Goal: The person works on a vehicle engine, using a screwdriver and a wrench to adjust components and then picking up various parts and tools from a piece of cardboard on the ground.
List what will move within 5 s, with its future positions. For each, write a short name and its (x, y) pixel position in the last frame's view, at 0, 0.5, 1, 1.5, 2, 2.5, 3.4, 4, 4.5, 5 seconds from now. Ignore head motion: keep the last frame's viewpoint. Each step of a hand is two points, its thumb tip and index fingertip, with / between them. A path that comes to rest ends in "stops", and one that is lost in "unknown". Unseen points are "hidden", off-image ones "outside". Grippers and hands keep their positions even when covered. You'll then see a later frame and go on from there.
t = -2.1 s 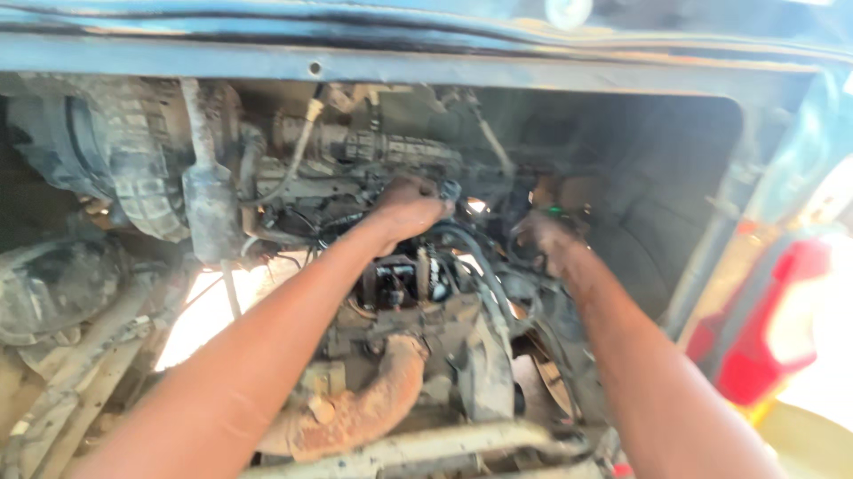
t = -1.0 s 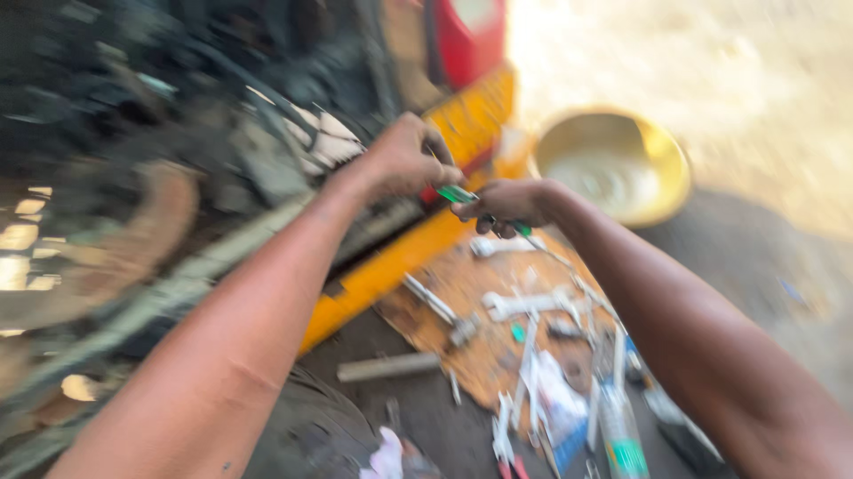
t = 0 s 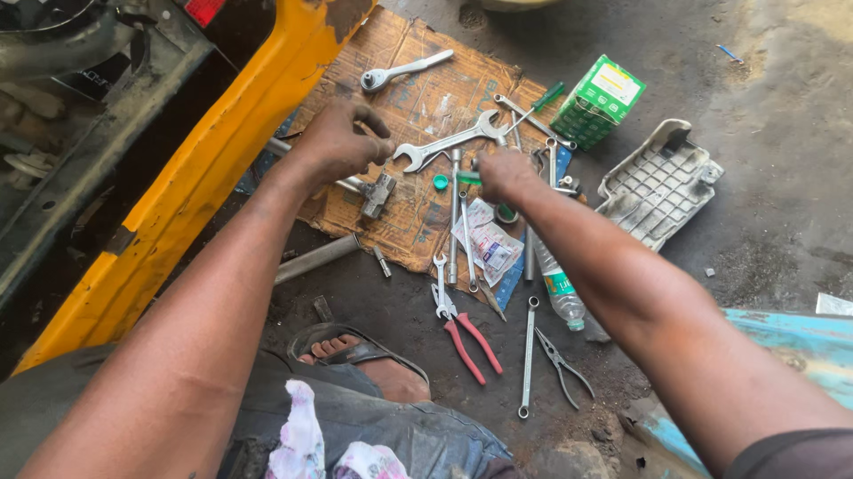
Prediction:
silver offset ring wrench: (468, 241) (463, 234) (451, 191) (406, 221) (388, 217) (367, 219) (390, 210) hidden outside outside
left hand: (388, 151)/(384, 137) (384, 152)/(376, 146) (378, 146)/(374, 144) (360, 148)/(354, 146) (353, 158)/(348, 155) (341, 159)/(336, 155) (352, 169)/(343, 158) outside unknown
right hand: (492, 185)/(488, 172) (472, 213)/(476, 205) (456, 173)/(462, 183) (383, 256)/(399, 237) (364, 236)/(382, 225) (383, 223)/(392, 212) (406, 228)/(400, 223) (211, 140)/(220, 116) outside outside

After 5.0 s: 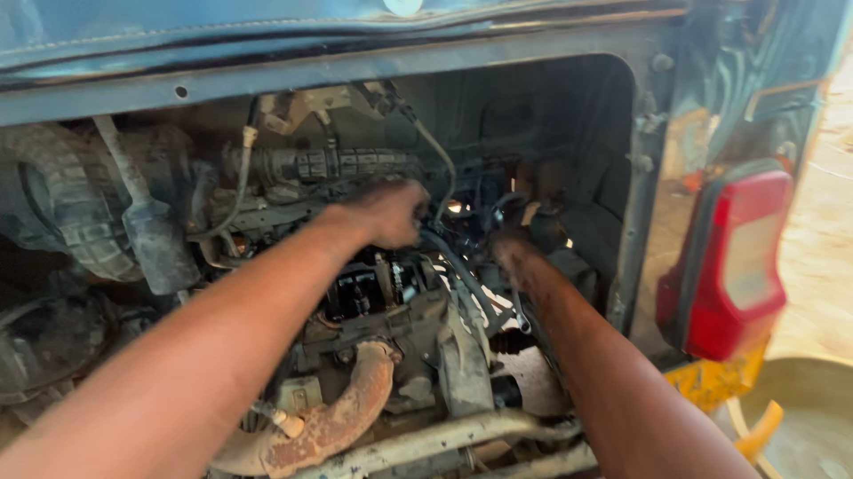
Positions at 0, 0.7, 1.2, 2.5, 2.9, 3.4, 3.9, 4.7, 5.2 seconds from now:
silver offset ring wrench: (509, 253) (492, 255) (484, 255) hidden hidden hidden hidden hidden hidden
left hand: (405, 234)/(413, 220) (446, 215)/(454, 217) (450, 218)/(457, 222) (448, 217)/(450, 219) (448, 218)/(448, 221) (447, 220)/(445, 224) (449, 223)/(446, 227) stops
right hand: (488, 241)/(482, 248) (471, 235)/(467, 241) (469, 241)/(465, 247) (467, 243)/(464, 248) (467, 243)/(464, 247) (465, 249)/(461, 253) (464, 250)/(462, 252) (469, 241)/(469, 242) (465, 243)/(466, 243)

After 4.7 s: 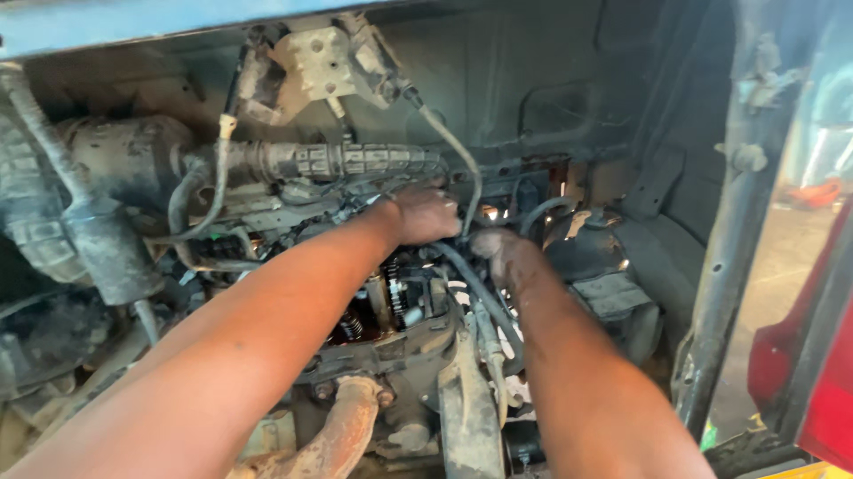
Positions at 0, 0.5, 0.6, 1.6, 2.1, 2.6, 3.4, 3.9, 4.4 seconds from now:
left hand: (442, 228)/(440, 233) (440, 225)/(439, 228) (441, 224)/(438, 227) (441, 225)/(443, 228) (437, 223)/(440, 228) (442, 221)/(452, 222) (447, 220)/(451, 218) (411, 200)/(411, 201) (408, 208)/(410, 213)

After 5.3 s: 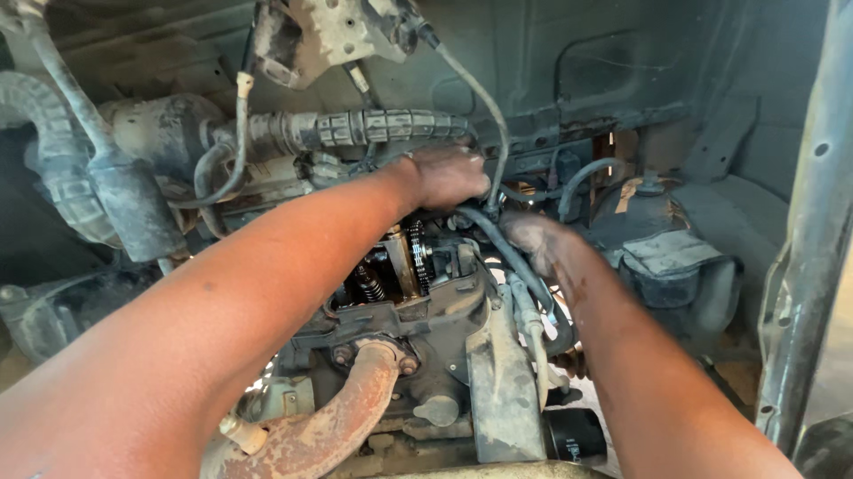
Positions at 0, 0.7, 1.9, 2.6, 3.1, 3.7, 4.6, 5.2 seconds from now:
left hand: (457, 190)/(463, 195) (461, 155)/(470, 146) (437, 158)/(433, 160) (458, 164)/(463, 168) (456, 170)/(464, 176) (461, 173)/(468, 180) (460, 173)/(465, 181) (454, 174)/(461, 181)

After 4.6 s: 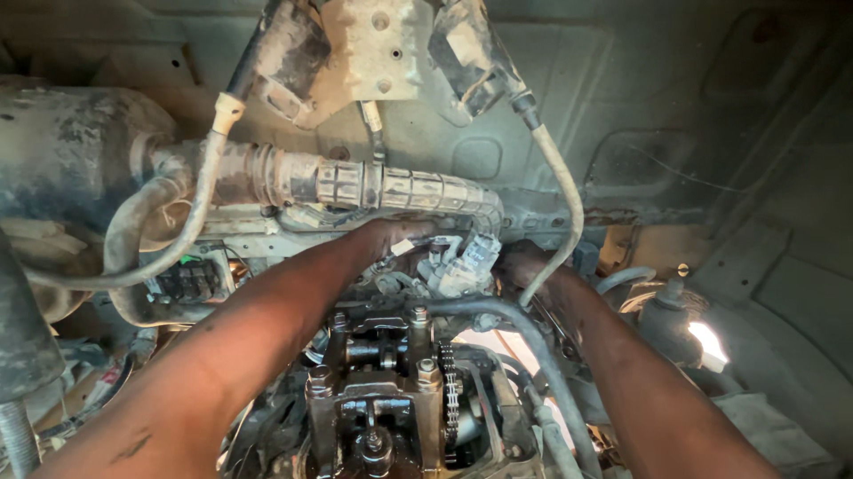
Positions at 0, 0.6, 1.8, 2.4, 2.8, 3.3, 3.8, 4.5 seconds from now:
silver offset ring wrench: hidden hidden hidden hidden hidden (558, 250) (624, 230) (674, 291)
left hand: (449, 231)/(454, 240) (441, 231)/(449, 239) (428, 230)/(431, 250) (425, 234)/(429, 246) (434, 225)/(441, 234) (435, 211)/(438, 216) (424, 217)/(429, 224) (496, 345)/(486, 299)

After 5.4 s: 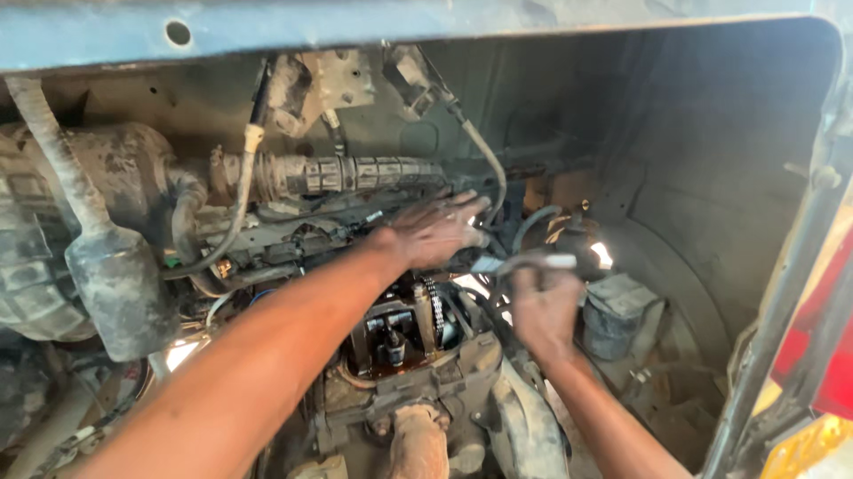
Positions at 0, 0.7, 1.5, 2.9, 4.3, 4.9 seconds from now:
silver offset ring wrench: (533, 262) (477, 273) (464, 266) (471, 258) (469, 259) (464, 266)
left hand: (446, 239)/(490, 240) (429, 252)/(438, 250) (427, 257)/(437, 252) (432, 250)/(440, 250) (435, 244)/(441, 245) (422, 253)/(433, 249)
right hand: (519, 269)/(515, 265) (471, 288)/(489, 287) (456, 277)/(462, 282) (460, 266)/(460, 267) (459, 274)/(466, 279) (455, 284)/(462, 287)

